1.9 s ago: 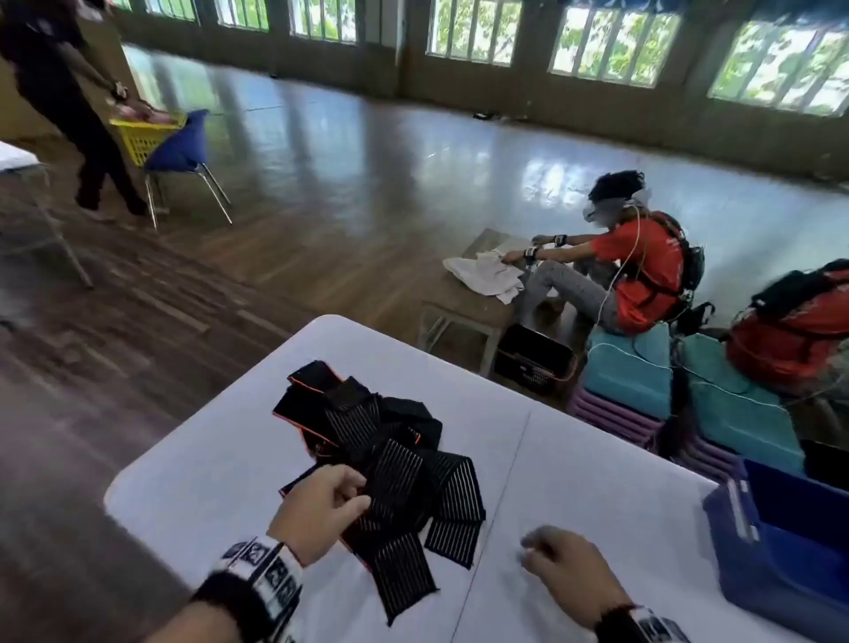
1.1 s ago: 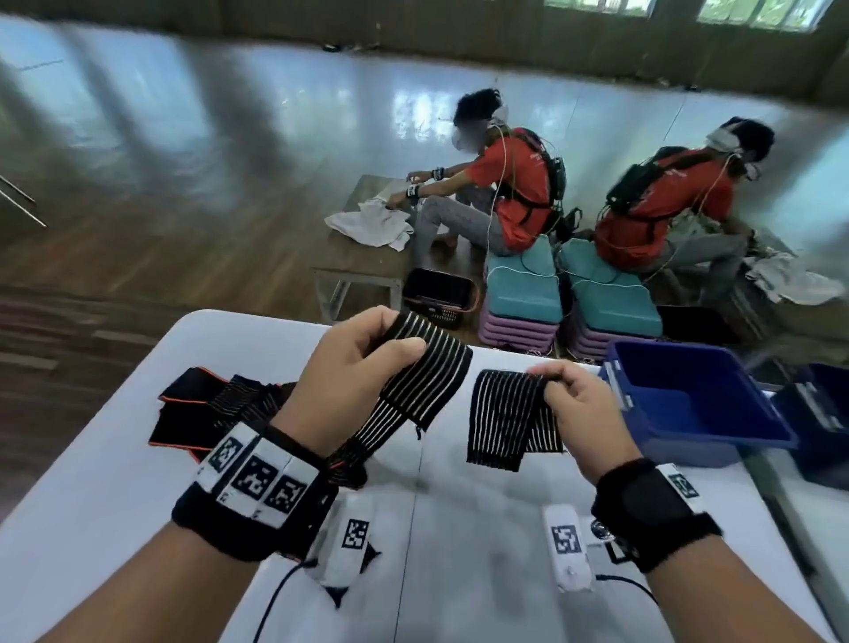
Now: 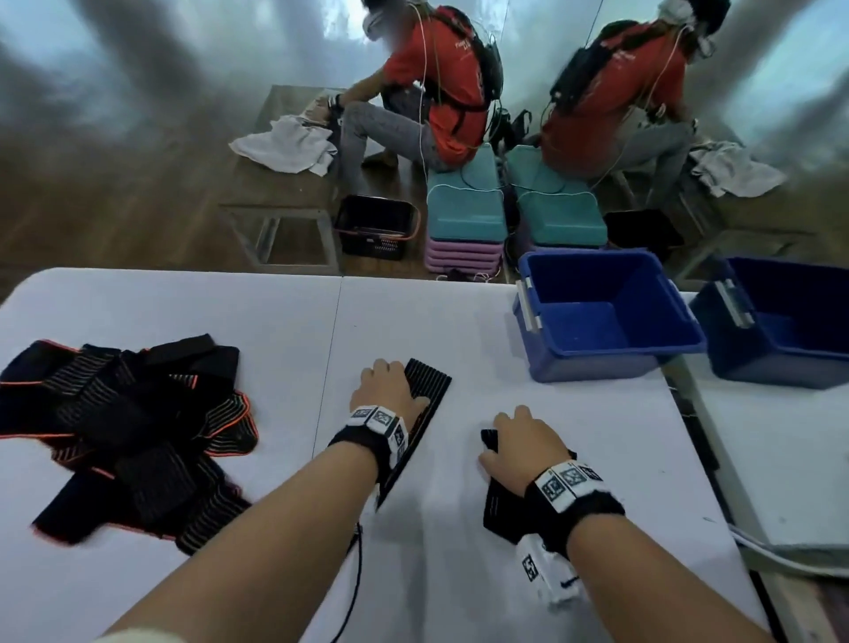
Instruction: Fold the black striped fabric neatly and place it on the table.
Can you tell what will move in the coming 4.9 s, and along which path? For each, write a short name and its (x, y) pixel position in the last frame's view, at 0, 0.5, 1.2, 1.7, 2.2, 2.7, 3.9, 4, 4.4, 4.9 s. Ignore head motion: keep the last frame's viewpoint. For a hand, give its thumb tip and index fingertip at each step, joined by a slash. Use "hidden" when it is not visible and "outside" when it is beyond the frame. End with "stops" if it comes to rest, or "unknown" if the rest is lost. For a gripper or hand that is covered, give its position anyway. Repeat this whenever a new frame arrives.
black striped fabric strap: (415, 418) (415, 455) (328, 406) (446, 463) (431, 460) (363, 454) (404, 420) (403, 420) (397, 438) (398, 438)
black striped fabric strap: (505, 501) (495, 429) (429, 509) outside (420, 543) (353, 463) (399, 424) (399, 425) (393, 444) (394, 444)
left hand: (427, 398)/(398, 372) (421, 375)/(423, 363) (357, 250)/(365, 237) (412, 80)/(489, 152) (377, 288)/(372, 297) (314, 547)/(314, 528) (359, 558)/(384, 512) (364, 561)/(382, 516) (374, 552)/(387, 523) (374, 555)/(392, 513)
right hand: (486, 452)/(499, 433) (516, 401)/(510, 362) (531, 290)/(495, 294) (512, 150)/(465, 166) (442, 390)/(459, 450) (407, 343)/(376, 360) (393, 576)/(392, 517) (402, 571)/(397, 527) (414, 549)/(405, 533) (415, 556)/(406, 522)

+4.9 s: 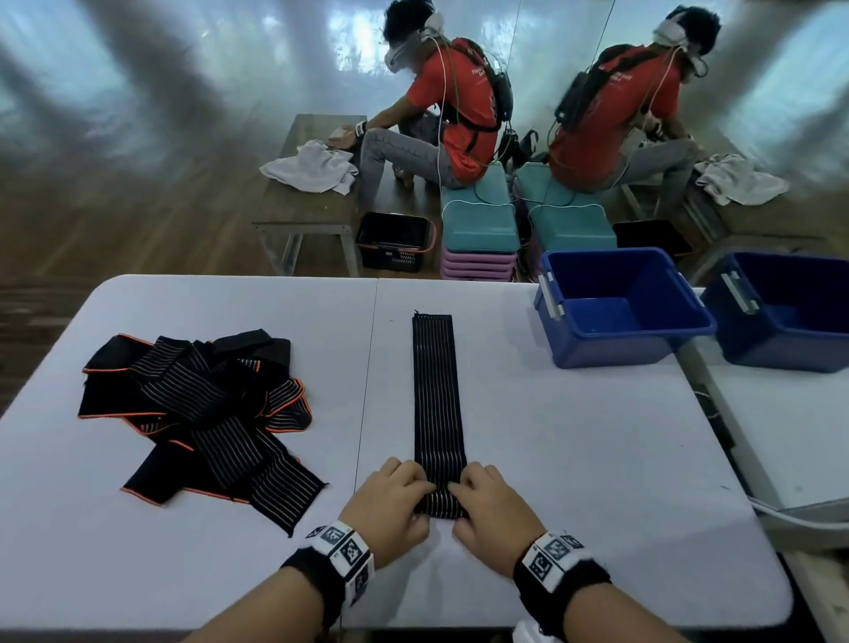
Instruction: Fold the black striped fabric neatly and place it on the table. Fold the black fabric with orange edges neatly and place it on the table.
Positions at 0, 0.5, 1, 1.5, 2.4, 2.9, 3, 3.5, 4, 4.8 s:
black striped fabric strap: (438, 415) (439, 418) (437, 415) (434, 426) (438, 447) (442, 460) (443, 458) (537, 442) (636, 424) (645, 422)
black striped fabric strap: (438, 415) (439, 418) (437, 415) (434, 426) (438, 447) (442, 460) (443, 458) (537, 442) (636, 424) (645, 422)
left hand: (423, 515)/(435, 481) (432, 494)/(427, 453) (420, 463)/(419, 444) (419, 471)/(418, 472) (421, 470)/(406, 487) (416, 491)/(425, 442) (419, 480)/(426, 451) (526, 438)/(522, 436) (584, 434)/(577, 417) (266, 510)/(263, 505)
right hand: (459, 516)/(448, 489) (455, 493)/(455, 452) (462, 466)/(468, 451) (459, 473)/(458, 477) (458, 470)/(473, 490) (460, 493)/(456, 447) (463, 483)/(457, 462) (565, 438)/(572, 454) (674, 417)/(668, 416) (291, 495)/(282, 474)

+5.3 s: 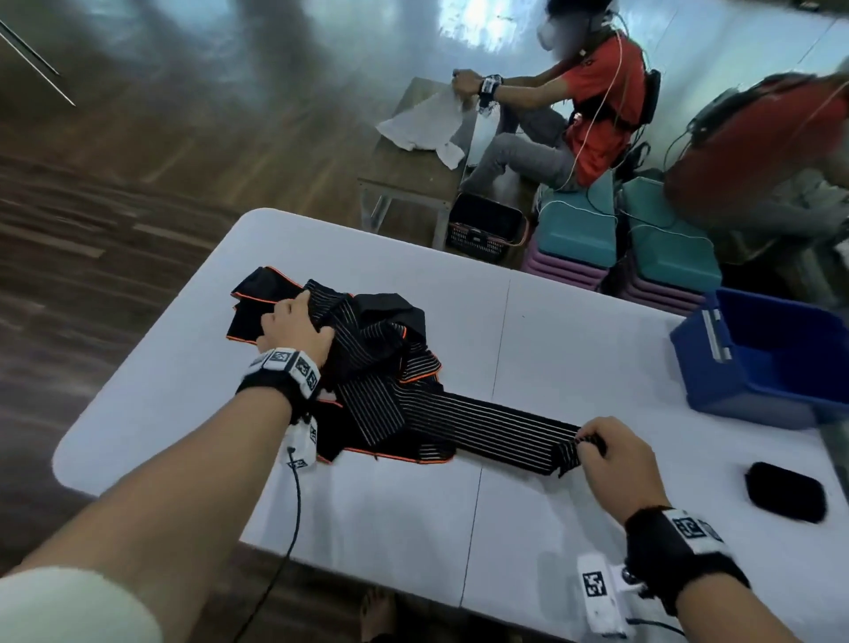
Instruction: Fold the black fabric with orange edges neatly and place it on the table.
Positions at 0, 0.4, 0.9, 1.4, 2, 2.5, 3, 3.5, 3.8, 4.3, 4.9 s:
black striped fabric strap: (484, 430) (491, 444) (569, 467) (618, 495) (665, 525) (710, 524) (717, 487) (764, 450) (814, 462) (781, 427) (639, 436)
black striped fabric strap: (340, 329) (340, 324) (443, 331) (834, 395) (533, 474) (487, 460) (669, 491) (756, 454) outside (829, 444) (650, 439)
left hand: (326, 328)/(306, 299) (323, 281)/(321, 286) (420, 278)/(442, 279) (772, 288)/(794, 298) (496, 460)/(481, 421) (611, 488)/(602, 467) (697, 437)/(717, 427) (823, 298)/(842, 309) outside (832, 234)/(787, 322) (601, 493)/(585, 504)
right hand: (587, 449)/(578, 448) (551, 458)/(549, 443) (465, 416)/(470, 384) (664, 483)/(668, 489) (679, 506)/(705, 516) (736, 505)/(741, 500) (742, 457)/(748, 449) outside outside outside (703, 332)/(644, 337)

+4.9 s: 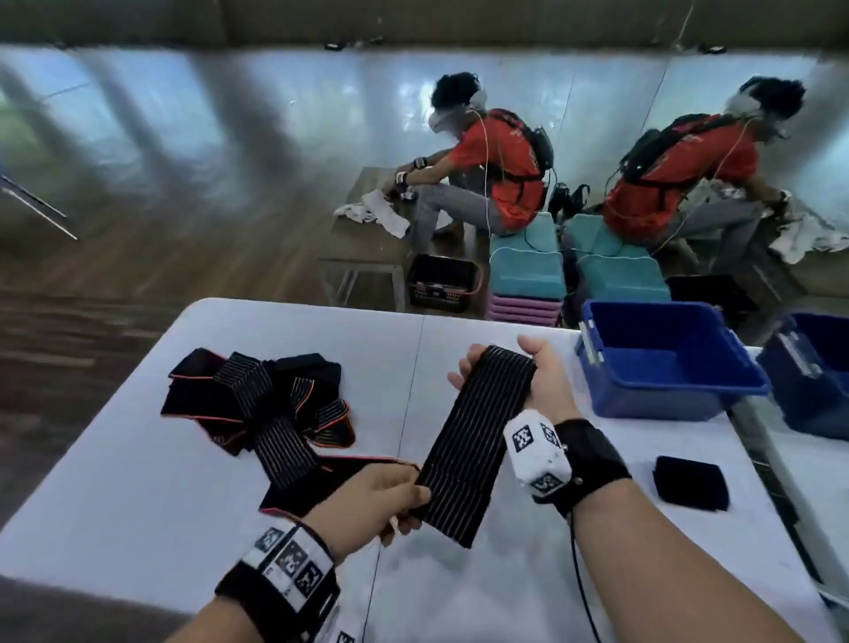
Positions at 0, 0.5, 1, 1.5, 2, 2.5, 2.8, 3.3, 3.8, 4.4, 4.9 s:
black striped fabric strap: (475, 440) (473, 479) (483, 459) (483, 463) (482, 461) (482, 468) (480, 477) (476, 475) (481, 499) (481, 511) (488, 518)
black striped fabric strap: (475, 440) (473, 479) (483, 459) (483, 463) (482, 461) (482, 468) (480, 477) (476, 475) (481, 499) (481, 511) (488, 518)
left hand: (429, 495)/(414, 507) (427, 592)/(407, 611) (446, 605)/(462, 556) (448, 570)/(455, 565) (457, 568)/(466, 533) (454, 541)/(458, 513) (451, 564)/(463, 519) (456, 530)/(459, 509) (456, 540)/(444, 558) (462, 533)/(450, 546) (465, 523)/(461, 531)
right hand: (510, 339)/(476, 352) (497, 357)/(496, 365) (484, 479)/(487, 468) (487, 582)/(474, 567) (485, 588)/(490, 540) (498, 551)/(499, 534) (494, 579)/(492, 526) (495, 533)/(500, 504) (496, 552)/(508, 567) (502, 533)/(515, 548) (507, 529)/(505, 528)

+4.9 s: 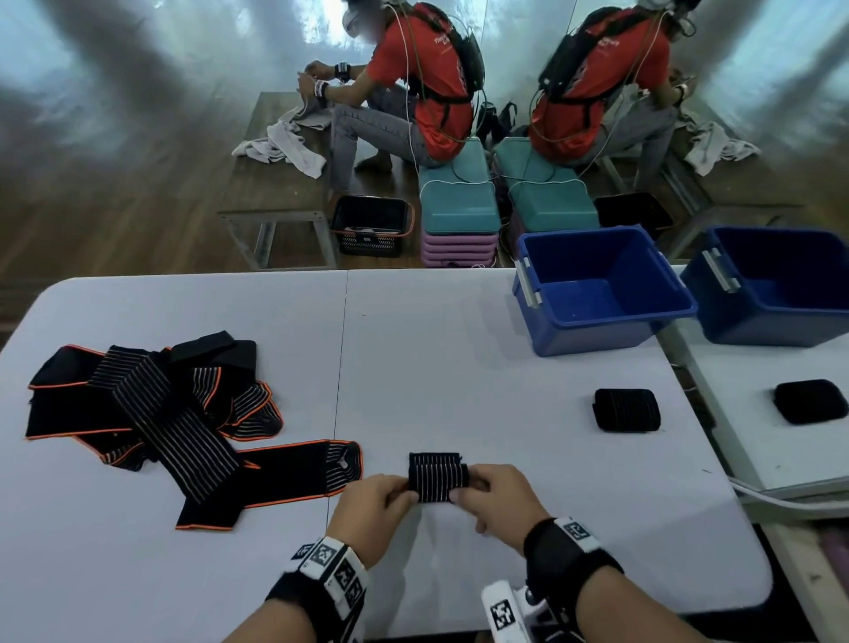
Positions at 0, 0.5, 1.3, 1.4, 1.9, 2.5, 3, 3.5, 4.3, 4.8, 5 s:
black striped fabric strap: (436, 477) (547, 420) (567, 407) stops
black striped fabric strap: (436, 477) (547, 420) (567, 407) stops
black striped fabric strap: (167, 422) (167, 422) (150, 407) (164, 411) (127, 393) (294, 430) (412, 515) (415, 505) (426, 371) (447, 381) (436, 392)
black striped fabric strap: (215, 353) (215, 353) (215, 353) (215, 353) (211, 351) (431, 406) (470, 460) (471, 465) (532, 411) (460, 401) (438, 411)
left hand: (412, 494)/(409, 502) (535, 436)/(528, 432) (250, 477)/(237, 447) (234, 483)/(213, 447) (98, 452)/(117, 442) (363, 471)/(359, 496) (374, 457)/(371, 459) (316, 436)/(305, 420) (431, 264)/(446, 269) (443, 177)/(482, 140) (420, 198)/(447, 147)
right hand: (455, 492)/(453, 491) (571, 426)/(575, 426) (315, 433)/(319, 441) (272, 430)/(276, 433) (231, 348)/(236, 347) (422, 377)/(434, 400) (458, 416)/(480, 403) (437, 419)/(452, 409) (552, 284)/(525, 269) (501, 176)/(477, 177) (509, 210)/(494, 228)

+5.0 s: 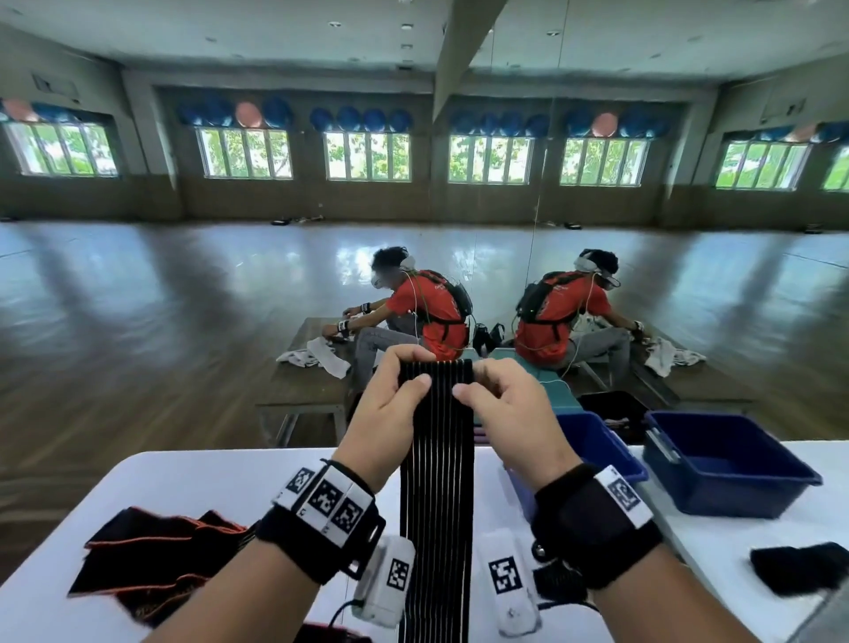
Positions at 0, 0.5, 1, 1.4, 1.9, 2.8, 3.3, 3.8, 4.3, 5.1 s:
black striped fabric strap: (436, 497) (446, 471) (421, 576) (424, 607) (436, 587) (431, 589) (429, 593) (429, 600) (431, 599) (430, 631)
black striped fabric strap: (436, 497) (445, 470) (421, 574) (424, 604) (435, 584) (430, 587) (428, 591) (429, 598) (430, 597) (430, 628)
left hand: (427, 380)/(437, 362) (412, 428)/(416, 447) (383, 640)/outside outside outside outside outside outside outside/(416, 638) outside
right hand: (460, 383)/(457, 391) (481, 450)/(473, 437) (440, 472)/(413, 491) (435, 477)/(430, 487) (443, 554)/(447, 554) outside outside outside outside/(450, 631) outside

